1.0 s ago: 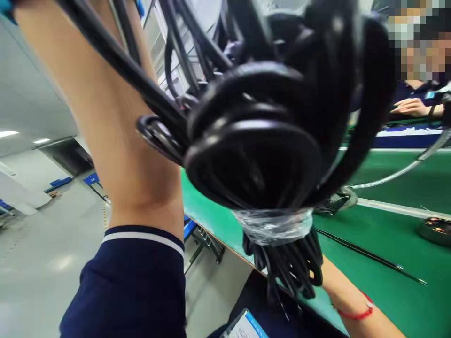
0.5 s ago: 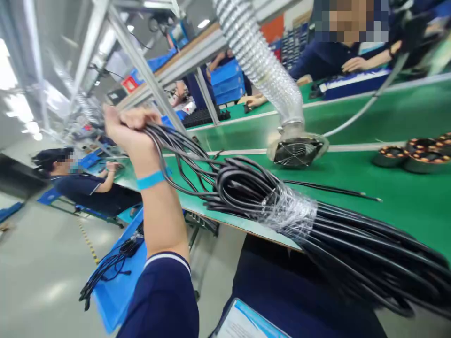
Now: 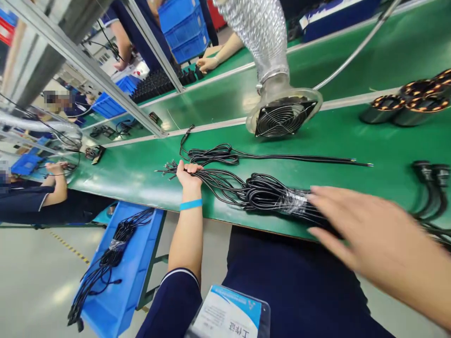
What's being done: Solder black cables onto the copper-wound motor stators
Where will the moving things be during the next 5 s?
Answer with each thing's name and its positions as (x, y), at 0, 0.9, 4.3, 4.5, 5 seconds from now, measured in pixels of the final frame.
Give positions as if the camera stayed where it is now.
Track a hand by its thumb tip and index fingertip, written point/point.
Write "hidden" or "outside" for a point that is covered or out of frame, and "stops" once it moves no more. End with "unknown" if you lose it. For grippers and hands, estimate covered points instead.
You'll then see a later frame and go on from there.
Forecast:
bundle of black cables: (268, 194) (264, 169) (199, 174) (194, 181) (199, 175)
clear plastic wrap: (295, 202) (296, 177) (247, 210) (247, 210) (273, 215)
left hand: (180, 157)/(185, 170) (191, 150)/(196, 159) (129, 167)/(125, 167) (163, 173)/(161, 165) (221, 199)/(219, 181)
right hand: (321, 227)/(311, 200) (290, 172)/(293, 179) unknown

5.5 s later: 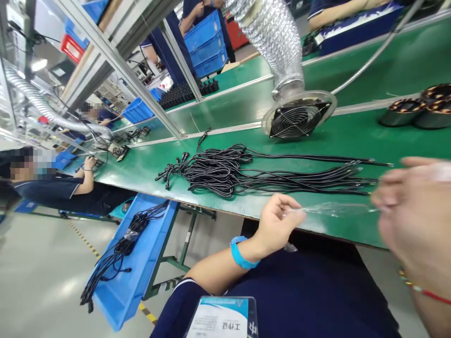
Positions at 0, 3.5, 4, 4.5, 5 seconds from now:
bundle of black cables: (213, 175) (213, 175) (213, 175) (218, 167) (216, 167)
clear plastic wrap: (335, 209) (232, 83) stops
soldering iron: hidden hidden hidden outside (392, 137)
copper-wound motor stator: (400, 112) (400, 112) (400, 112) (400, 112) (359, 144)
single coiled black cable: hidden (231, 156) (225, 132) (227, 133) (223, 136)
single coiled black cable: hidden (231, 165) (223, 136) (226, 139) (221, 142)
left hand: (320, 212)/(304, 212) (213, 152)/(217, 153) (254, 151)/(255, 152) (318, 197)/(321, 191) (298, 158)/(294, 147)

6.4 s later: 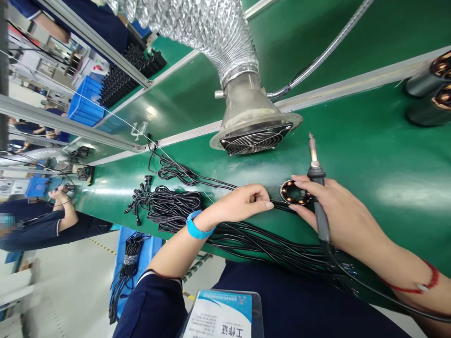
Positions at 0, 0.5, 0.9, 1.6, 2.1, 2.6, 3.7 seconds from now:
soldering iron: (319, 190) (318, 190) (317, 189) (339, 199) (372, 204) (336, 197) (327, 194)
copper-wound motor stator: (295, 192) (295, 192) (295, 192) (303, 187) stops
thin silver solder wire: (201, 190) (204, 182) (210, 183) (208, 184) (215, 183) stops
left hand: (275, 202)/(266, 204) (276, 189)/(275, 193) (282, 210)/(282, 219) (298, 193)/(303, 177) (274, 204)/(273, 203) (264, 199)/(269, 204) (277, 201)/(260, 216)
right hand: (292, 202)/(290, 183) (292, 201)/(289, 180) (292, 203)/(290, 181) (296, 203)/(297, 189) (329, 207)/(341, 180) (298, 207)/(310, 182) (285, 204)/(303, 180)

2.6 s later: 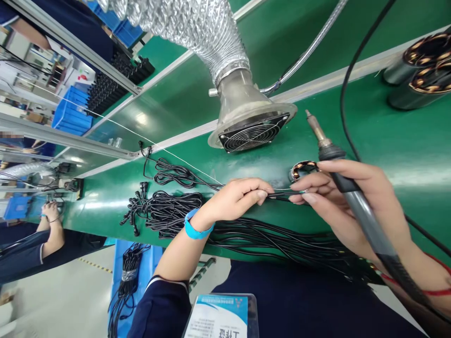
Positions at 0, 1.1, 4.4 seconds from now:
soldering iron: (342, 178) (331, 178) (338, 177)
left hand: (268, 191)/(273, 196) (282, 192)/(266, 210) (283, 171)/(282, 177)
right hand: (304, 194)/(315, 167) (290, 194)/(306, 167) (305, 181)/(312, 148)

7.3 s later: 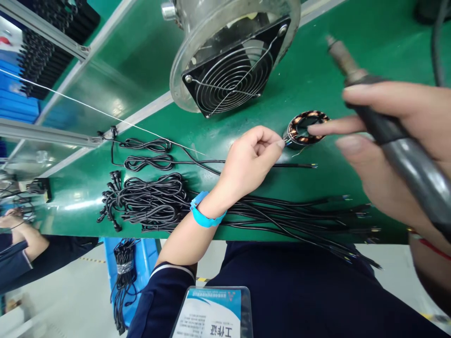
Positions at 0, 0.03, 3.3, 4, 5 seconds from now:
soldering iron: hidden hidden (368, 122) (330, 126) (325, 124)
thin silver solder wire: (204, 154) (204, 154) (208, 151) (197, 154) (197, 148)
left hand: (281, 143)/(278, 149) (281, 143)/(278, 149) (273, 152)/(277, 154) (278, 155)/(271, 158) (289, 141)/(285, 157)

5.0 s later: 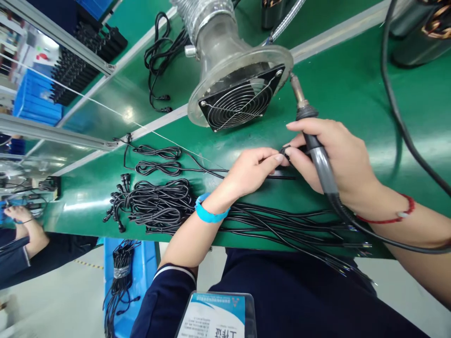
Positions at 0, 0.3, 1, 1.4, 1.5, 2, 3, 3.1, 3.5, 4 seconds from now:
soldering iron: (315, 146) (347, 137) (376, 140) outside (448, 46) outside (325, 169) (321, 170) (338, 157) (337, 158)
copper-wound motor stator: (292, 152) (269, 137) stops
copper-wound motor stator: (423, 45) (423, 45) (423, 45) (423, 45) (422, 37) (419, 42) (296, 167) (292, 174) (304, 161) (306, 160)
thin silver solder wire: (204, 158) (198, 154) (210, 151) (212, 150) (211, 157) (212, 154) (206, 162) (207, 158) (216, 153) (221, 149)
left hand: (286, 157)/(283, 171) (247, 125)/(257, 128) (275, 161)/(271, 169) (282, 170)/(282, 176) (276, 166)/(277, 170) (276, 162)/(278, 168) (280, 158)/(278, 166) (287, 153)/(284, 163) (272, 159)/(270, 167) (277, 171)/(275, 168)
right hand: (287, 149)/(286, 129) (305, 145)/(310, 115) (331, 151)/(325, 127) (449, 62)/(450, 31) (410, 63)/(417, 38) (410, 56)/(421, 27) (295, 180)/(290, 159) (291, 183)/(288, 162) (298, 175)/(302, 152) (299, 174)/(302, 148)

